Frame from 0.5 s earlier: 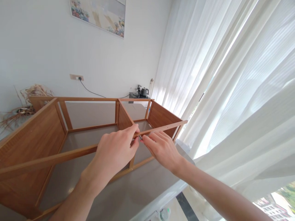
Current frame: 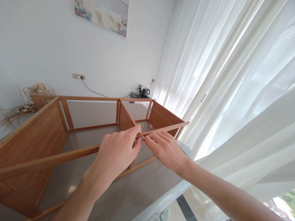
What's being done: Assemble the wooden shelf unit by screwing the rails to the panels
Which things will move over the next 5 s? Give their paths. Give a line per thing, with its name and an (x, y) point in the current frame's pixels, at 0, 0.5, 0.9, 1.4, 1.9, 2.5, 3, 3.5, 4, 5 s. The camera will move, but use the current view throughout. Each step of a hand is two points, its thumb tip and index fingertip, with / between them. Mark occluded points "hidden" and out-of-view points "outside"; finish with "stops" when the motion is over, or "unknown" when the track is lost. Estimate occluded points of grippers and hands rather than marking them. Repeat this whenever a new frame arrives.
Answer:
right hand: (153, 138)/(152, 146) (154, 139)/(151, 142) (153, 136)/(153, 140) (154, 136)/(152, 139) (156, 137)/(152, 139) (153, 138)/(151, 140) (153, 138)/(151, 140) (152, 136)/(152, 139) (152, 137)/(154, 141) (152, 137)/(151, 141)

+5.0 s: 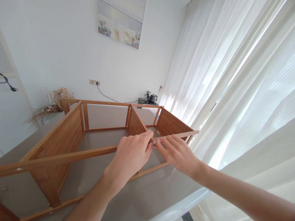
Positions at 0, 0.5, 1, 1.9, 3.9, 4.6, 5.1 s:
small metal hex key: (153, 144) (154, 145) (153, 143) (153, 150) (146, 162) (144, 171) (142, 178)
left hand: (148, 143)/(149, 143) (150, 144)/(150, 143) (150, 146)/(152, 140) (154, 142)/(154, 138) (67, 195)/(79, 187) (144, 179)/(144, 183) (135, 177)/(133, 176)
right hand: (163, 144)/(161, 147) (165, 144)/(158, 147) (165, 147)/(155, 148) (155, 153)/(151, 151) (150, 165)/(145, 161) (147, 178)/(145, 184) (142, 180)/(144, 183)

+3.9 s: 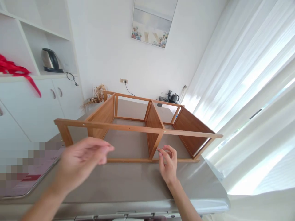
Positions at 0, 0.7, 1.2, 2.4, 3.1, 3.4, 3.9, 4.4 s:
small metal hex key: (159, 150) (156, 159) (154, 165) hidden (154, 163) (154, 164) hidden hidden
left hand: (104, 148)/(110, 148) (155, 164)/(155, 168) (148, 161)/(146, 161) (147, 161)/(147, 160) (147, 159)/(147, 153) stops
right hand: (162, 154)/(158, 150) (158, 164)/(155, 169) (153, 166)/(155, 170) (153, 169)/(152, 167) (152, 163)/(152, 166) stops

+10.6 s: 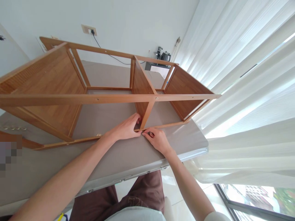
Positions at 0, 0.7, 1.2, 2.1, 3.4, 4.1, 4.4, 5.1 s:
right hand: (144, 133)/(145, 135) (146, 134)/(145, 135) (144, 133)/(144, 135) (154, 135)/(148, 130) (155, 133)/(150, 130) (148, 135)/(147, 136) (147, 135)/(147, 138) (146, 136)/(146, 140)

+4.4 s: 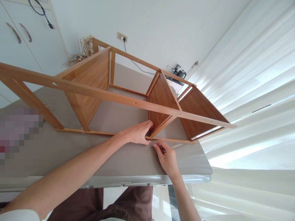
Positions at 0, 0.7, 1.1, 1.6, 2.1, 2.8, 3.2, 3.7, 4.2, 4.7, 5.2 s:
left hand: (150, 142)/(150, 132) (151, 142)/(150, 132) (150, 142)/(150, 132) (149, 140)/(150, 131) (149, 140)/(150, 132) (148, 140)/(150, 132) (148, 140)/(150, 132) (148, 140)/(150, 132) (148, 140)/(152, 130) (148, 138)/(145, 138) (150, 138)/(150, 129)

